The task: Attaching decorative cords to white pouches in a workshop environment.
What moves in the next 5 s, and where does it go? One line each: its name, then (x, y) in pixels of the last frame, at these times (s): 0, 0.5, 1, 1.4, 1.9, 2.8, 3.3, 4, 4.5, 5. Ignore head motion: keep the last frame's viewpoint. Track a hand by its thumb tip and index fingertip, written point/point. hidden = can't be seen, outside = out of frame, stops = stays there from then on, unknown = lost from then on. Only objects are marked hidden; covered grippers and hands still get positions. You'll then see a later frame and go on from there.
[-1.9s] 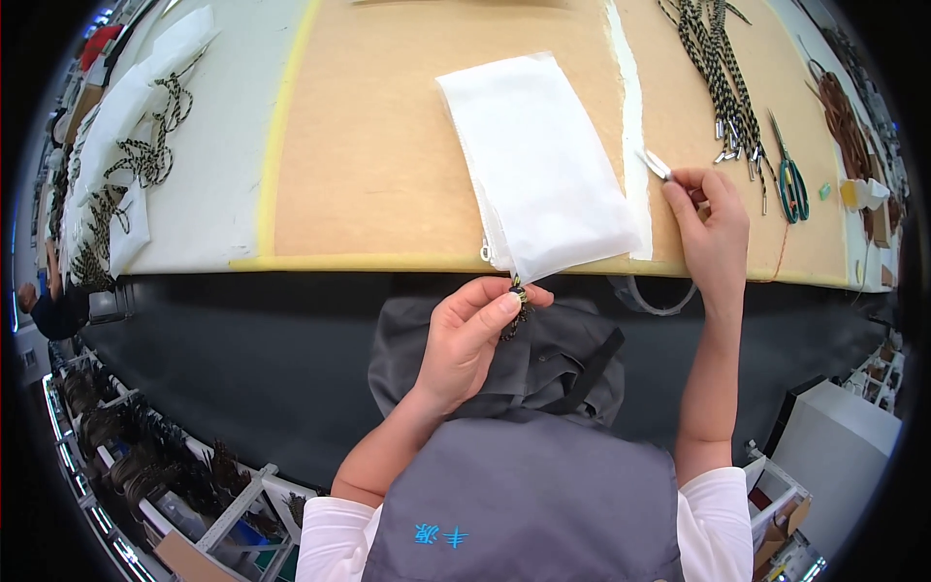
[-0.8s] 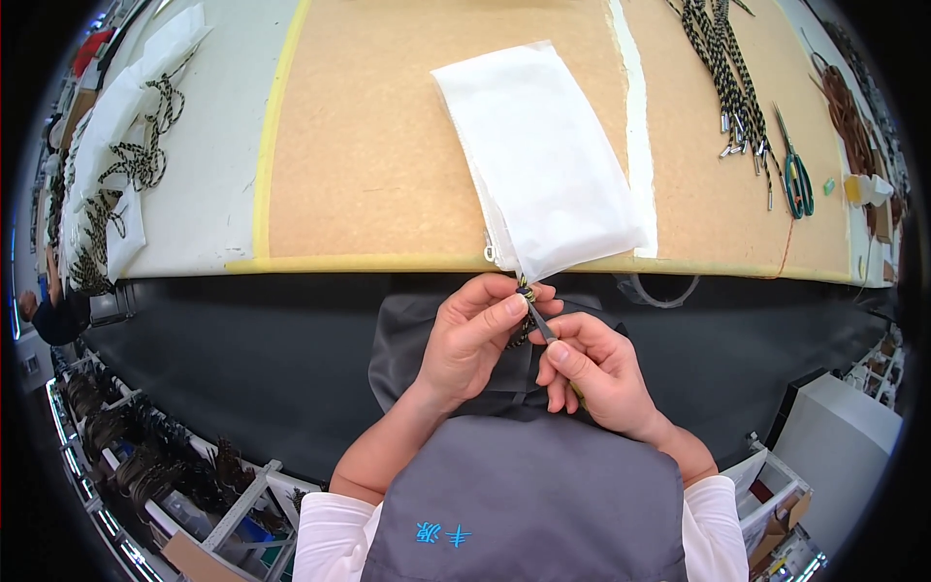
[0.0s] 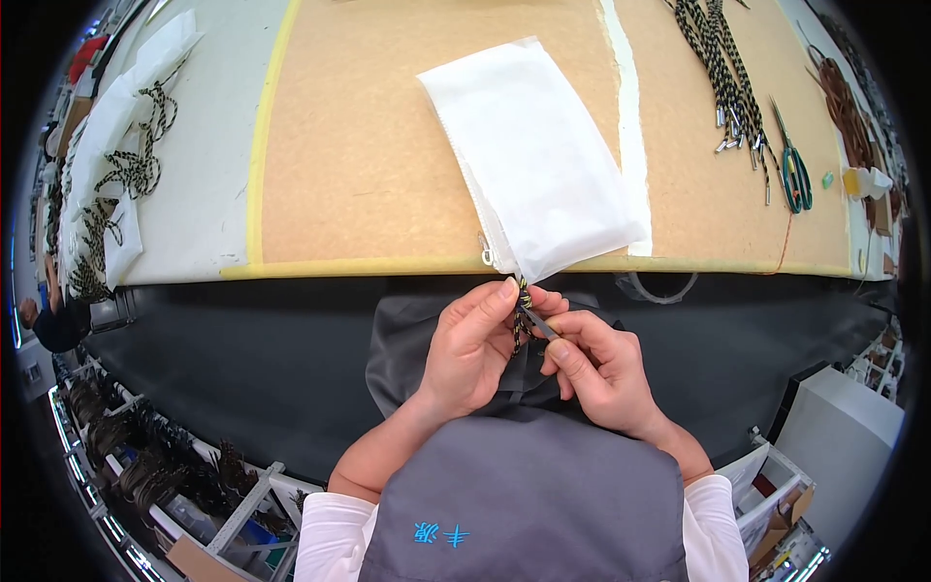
metal tweezers with yellow handle: (559, 343) (561, 347) (558, 337) (555, 330) (562, 328) (556, 327) (556, 323) (542, 315) (534, 314) (538, 331)
black and yellow braided cord: (522, 306) (522, 307) (524, 305) (519, 298) (524, 295) (510, 284) (514, 284) (506, 278) stops
white pouch: (531, 159) (530, 158) (530, 156) (531, 154) (538, 156) (524, 142) stops
left hand: (499, 286)/(541, 295) (500, 286)/(540, 293) (504, 292)/(530, 282) (503, 287)/(525, 280) (505, 283)/(551, 278) (492, 271)/(533, 283) (496, 274)/(537, 281) (483, 265)/(532, 279) (489, 273)/(532, 276) (476, 263)/(526, 274)
right hand: (555, 346)/(542, 332) (558, 346)/(543, 338) (559, 337)/(544, 326) (543, 338)/(525, 333) (558, 331)/(536, 317) (557, 324)/(527, 312) (556, 319)/(525, 315) (539, 315)/(525, 309) (533, 314)/(513, 309) (539, 311)/(522, 347)

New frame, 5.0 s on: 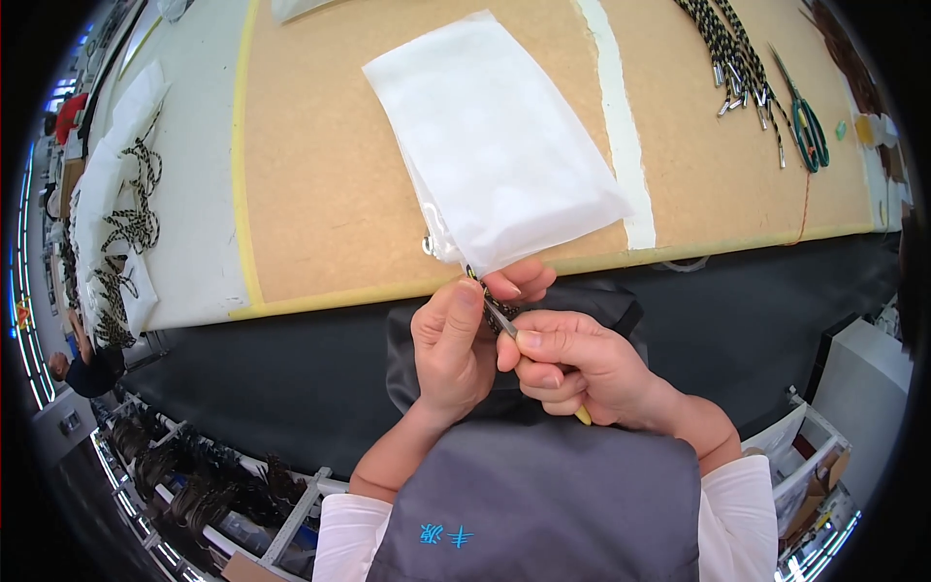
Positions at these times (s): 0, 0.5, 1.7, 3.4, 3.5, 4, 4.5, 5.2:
metal tweezers with yellow handle: (529, 349) (525, 352) (524, 336) (535, 336) (534, 336) (532, 333) (563, 326) (709, 158)
black and yellow braided cord: (487, 297) (477, 298) (477, 300) (476, 314) (476, 313) (480, 315) (472, 307) (501, 293)
white pouch: (492, 143) (483, 141) (481, 144) (470, 146) (470, 146) (471, 145) (468, 146) (477, 150)
left hand: (457, 285)/(513, 288) (436, 283)/(492, 295) (432, 290)/(489, 287) (425, 285)/(479, 287) (425, 284)/(477, 288) (432, 286)/(484, 288) (433, 296)/(496, 282) (466, 318)/(475, 304)
right hand: (530, 328)/(514, 368) (530, 316)/(491, 361) (519, 344)/(536, 369) (536, 352)/(529, 334) (536, 352)/(530, 331) (533, 349)/(529, 332) (587, 322)/(579, 321) (514, 311)/(522, 286)

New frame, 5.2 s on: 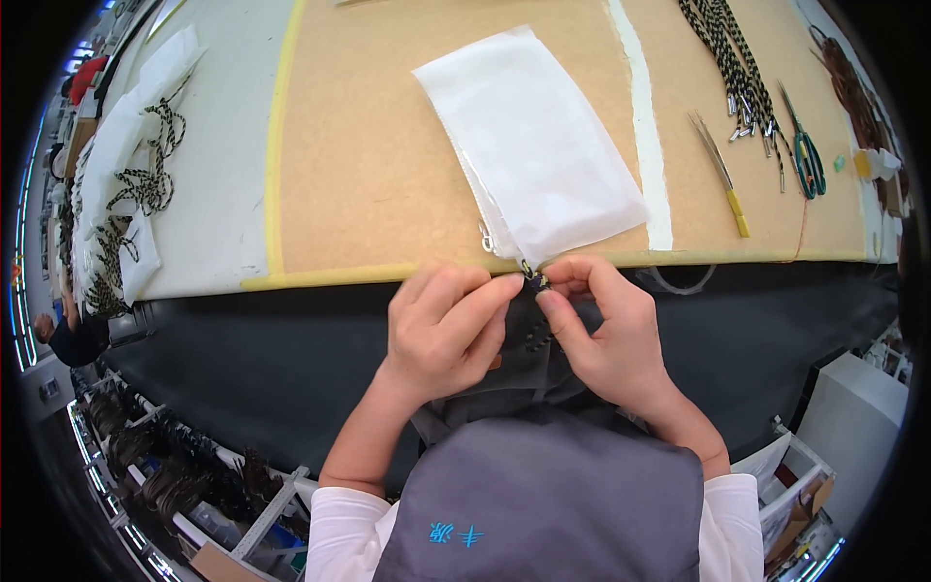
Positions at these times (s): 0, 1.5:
black and yellow braided cord: (535, 281) (588, 293)
white pouch: (527, 145) (548, 140)
left hand: (498, 303)/(511, 288) (547, 286)/(558, 276)
right hand: (545, 299)/(555, 275) (562, 300)/(577, 281)

